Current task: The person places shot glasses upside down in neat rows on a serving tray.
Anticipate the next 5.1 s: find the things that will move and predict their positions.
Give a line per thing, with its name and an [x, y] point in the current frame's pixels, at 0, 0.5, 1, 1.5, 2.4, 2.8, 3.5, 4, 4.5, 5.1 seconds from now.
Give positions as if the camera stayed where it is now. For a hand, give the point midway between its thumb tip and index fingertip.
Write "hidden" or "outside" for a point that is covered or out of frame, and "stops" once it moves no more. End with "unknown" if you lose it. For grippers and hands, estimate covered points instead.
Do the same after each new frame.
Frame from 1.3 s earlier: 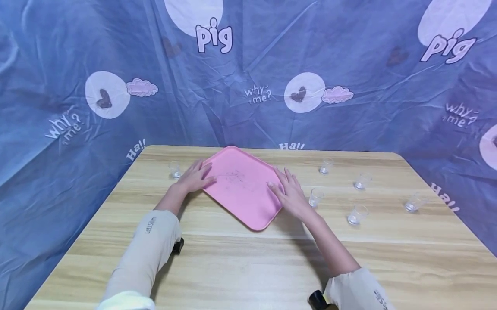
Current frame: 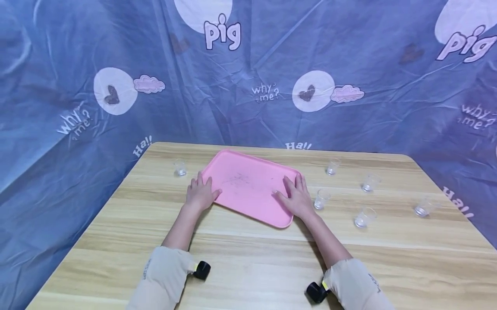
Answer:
left hand: [219, 184] [216, 180] [215, 183] [213, 190] [198, 184] [197, 188] [194, 186] [177, 171] [184, 169] [185, 171]
right hand: [286, 186] [289, 193] [287, 193] [286, 188] [299, 184] stops

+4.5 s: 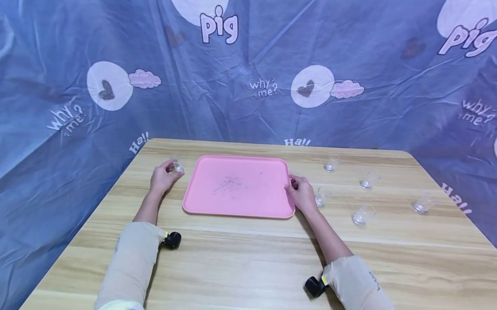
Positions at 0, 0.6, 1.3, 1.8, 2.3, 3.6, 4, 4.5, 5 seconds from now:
clear shot glass: [178, 164] [178, 165] [188, 157] [193, 159] [198, 163] [198, 167] [198, 172] [198, 177] [198, 177]
left hand: [181, 166] [182, 168] [191, 159] [196, 161] [198, 165] [196, 162] [201, 166] [202, 170] [202, 171]

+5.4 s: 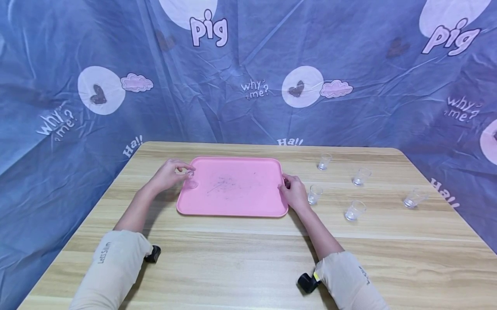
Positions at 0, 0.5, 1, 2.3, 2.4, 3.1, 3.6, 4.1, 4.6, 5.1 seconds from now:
clear shot glass: [315, 195] [315, 195] [315, 195] [315, 195] [315, 195] [315, 195] [315, 195] [314, 194] [309, 192] [295, 185]
left hand: [195, 173] [196, 173] [187, 173] [188, 185] stops
right hand: [287, 180] [287, 181] [287, 180] [312, 169] [316, 174] [319, 191] [320, 198] [318, 201] [314, 198] [299, 191]

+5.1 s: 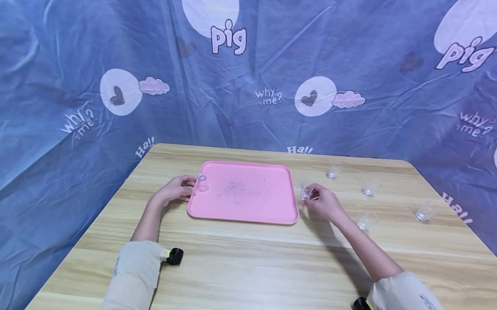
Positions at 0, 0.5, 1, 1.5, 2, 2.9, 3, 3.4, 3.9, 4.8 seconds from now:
clear shot glass: [307, 192] [290, 185] [274, 180] [256, 178] [240, 176] [222, 178] [223, 179] [223, 180] [222, 179] [214, 181]
right hand: [311, 198] [295, 190] [278, 186] [259, 183] [244, 181] [232, 181] [232, 181] [232, 178] [225, 174] [213, 176]

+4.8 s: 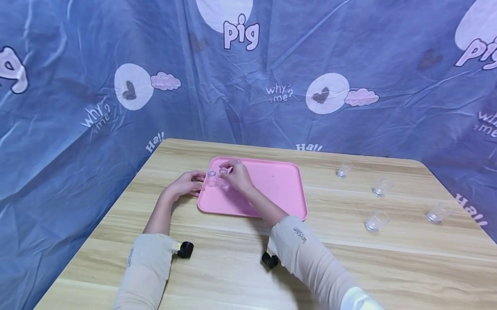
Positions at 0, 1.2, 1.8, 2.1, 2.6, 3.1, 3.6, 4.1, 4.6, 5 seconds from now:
right hand: [223, 172] [246, 166] [304, 167] [340, 173] [385, 197] [386, 214] [382, 226] stops

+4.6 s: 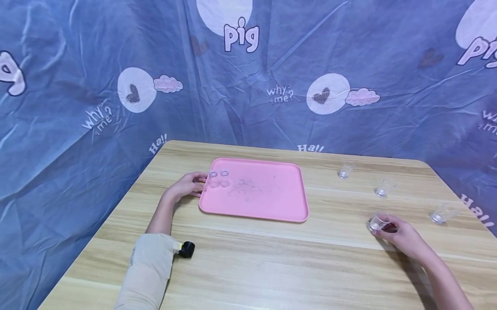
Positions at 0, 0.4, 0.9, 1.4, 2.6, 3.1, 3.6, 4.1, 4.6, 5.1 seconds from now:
clear shot glass: [378, 222] [377, 222] [370, 213] [354, 200] [301, 183] [285, 180] [270, 178] [258, 177] [252, 175] [246, 175]
right hand: [383, 228] [382, 227] [376, 218] [360, 206] [307, 190] [291, 187] [274, 185] [262, 183] [256, 181] [255, 181]

